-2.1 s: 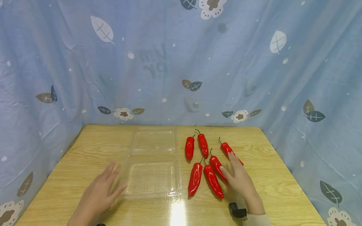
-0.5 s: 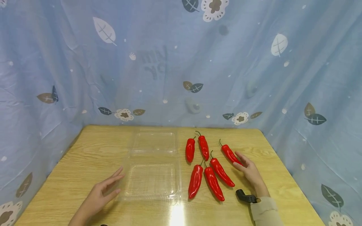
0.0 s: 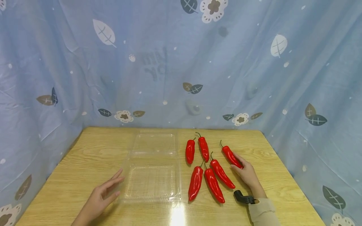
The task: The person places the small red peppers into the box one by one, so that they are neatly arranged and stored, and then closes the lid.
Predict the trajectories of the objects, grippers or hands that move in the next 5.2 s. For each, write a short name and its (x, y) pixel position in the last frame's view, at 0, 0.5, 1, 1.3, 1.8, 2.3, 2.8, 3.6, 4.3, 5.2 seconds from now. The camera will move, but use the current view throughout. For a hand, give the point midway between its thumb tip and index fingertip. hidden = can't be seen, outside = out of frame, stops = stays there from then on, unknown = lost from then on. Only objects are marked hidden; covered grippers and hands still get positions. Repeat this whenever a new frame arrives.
red chili pepper: (231, 157) (232, 157) (233, 157) (234, 156) (232, 151) (227, 149) (222, 148) (203, 155) (184, 166) (162, 174)
right hand: (234, 159) (236, 159) (237, 159) (238, 158) (237, 155) (233, 153) (229, 153) (211, 159) (190, 168) (166, 176)

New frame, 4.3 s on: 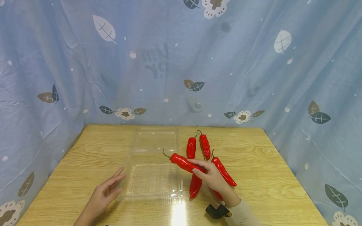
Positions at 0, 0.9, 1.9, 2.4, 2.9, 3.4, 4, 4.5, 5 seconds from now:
red chili pepper: (186, 164) (163, 172) (154, 183) (152, 187) (151, 188) stops
right hand: (191, 166) (167, 174) (156, 184) (153, 188) (153, 189) (153, 191) (154, 191) (153, 188) (155, 179)

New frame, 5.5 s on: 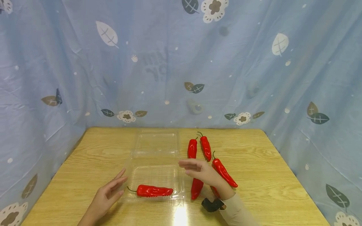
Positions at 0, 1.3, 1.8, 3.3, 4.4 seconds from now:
right hand: (183, 168) (225, 169) stops

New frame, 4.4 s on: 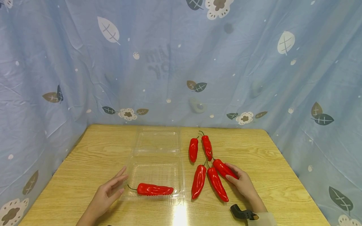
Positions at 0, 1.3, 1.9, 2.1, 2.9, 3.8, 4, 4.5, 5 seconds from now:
red chili pepper: (225, 170) (226, 168) (225, 167) (223, 168) (214, 169) (194, 171) (188, 172) (175, 170) (165, 168)
right hand: (226, 170) (229, 168) (228, 167) (226, 167) (217, 168) (196, 171) (191, 171) (176, 168) (166, 167)

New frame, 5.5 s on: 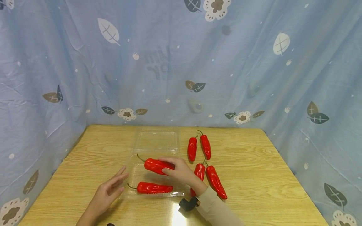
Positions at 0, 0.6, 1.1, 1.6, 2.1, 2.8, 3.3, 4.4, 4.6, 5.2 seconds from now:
red chili pepper: (159, 166) (156, 171) (156, 174) stops
right hand: (160, 166) (156, 170) (155, 173) (154, 175) (155, 177) (155, 176) (154, 174) (158, 161) (163, 159) (184, 158)

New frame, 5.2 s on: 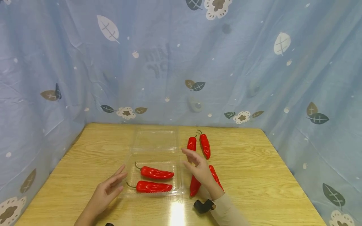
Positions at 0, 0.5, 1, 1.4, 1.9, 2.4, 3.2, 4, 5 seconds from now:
right hand: (184, 157) (203, 161) (215, 166) (216, 172) (213, 175) (213, 175) (214, 175) (215, 174) (217, 173)

